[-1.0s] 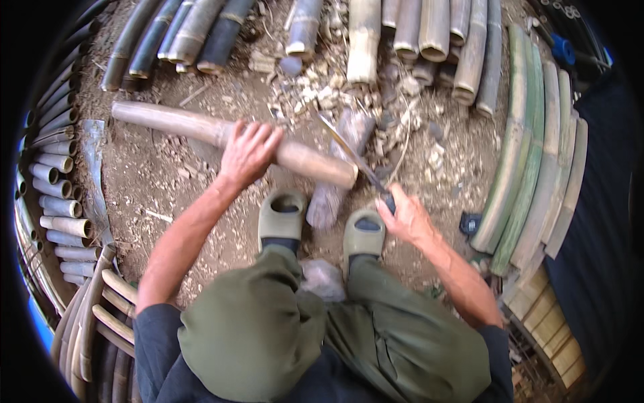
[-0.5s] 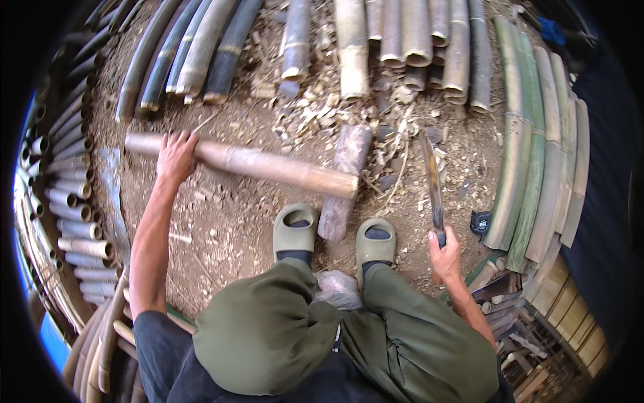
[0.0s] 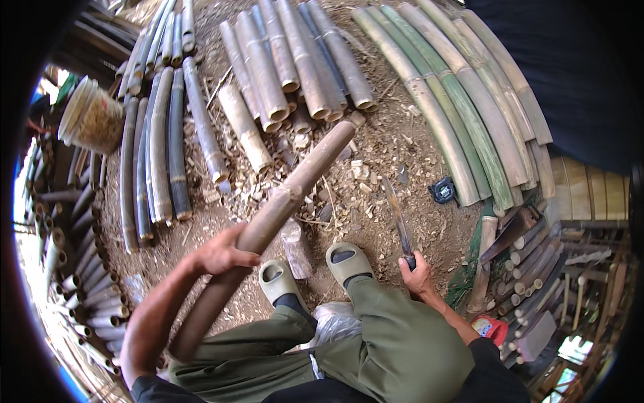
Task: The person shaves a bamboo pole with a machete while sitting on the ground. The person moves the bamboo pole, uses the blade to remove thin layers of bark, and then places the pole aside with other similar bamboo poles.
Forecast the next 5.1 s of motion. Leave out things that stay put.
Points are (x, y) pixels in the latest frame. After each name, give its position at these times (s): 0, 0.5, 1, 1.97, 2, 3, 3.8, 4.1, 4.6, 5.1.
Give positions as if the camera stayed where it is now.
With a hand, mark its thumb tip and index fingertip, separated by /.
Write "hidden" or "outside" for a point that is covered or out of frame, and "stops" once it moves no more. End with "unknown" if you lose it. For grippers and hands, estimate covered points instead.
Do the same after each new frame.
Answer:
brown bamboo pole: (265, 226) (429, 240) (382, 224) (357, 220) (357, 220) (340, 217) (329, 216) (324, 216) (322, 211) (315, 214)
machete with dark handle: (399, 222) (435, 204) (366, 233) (353, 189) (340, 204) (327, 204) (310, 215) (309, 210) (303, 209) (299, 212)
left hand: (258, 262)/(256, 237) (435, 298)/(418, 282) (382, 281)/(373, 268) (344, 261)/(354, 264) (344, 261)/(353, 263) (324, 245)/(340, 253) (314, 246)/(331, 251) (308, 244)/(331, 248) (303, 239)/(328, 247) (292, 242)/(322, 250)
right hand: (400, 259)/(406, 259) (448, 233)/(451, 228) (391, 230)/(399, 225) (374, 201)/(380, 200) (372, 203)/(379, 202) (358, 199)/(365, 201) (348, 198)/(356, 196) (342, 201)/(348, 200) (338, 194)/(344, 192) (331, 197)/(338, 195)

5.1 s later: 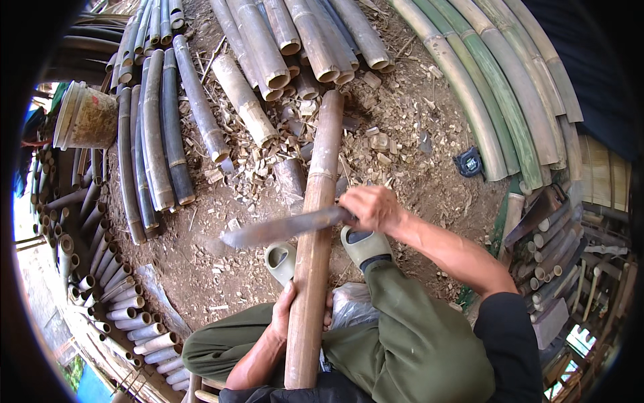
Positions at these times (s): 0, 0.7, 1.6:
brown bamboo pole: (315, 232) (312, 225) (314, 214)
machete with dark handle: (294, 225) (287, 194) (324, 144)
left hand: (282, 278)/(326, 283) (281, 270)/(325, 277) (282, 259)/(325, 266)
right hand: (340, 201)/(351, 197) (336, 189)/(347, 189) (344, 171)/(353, 171)

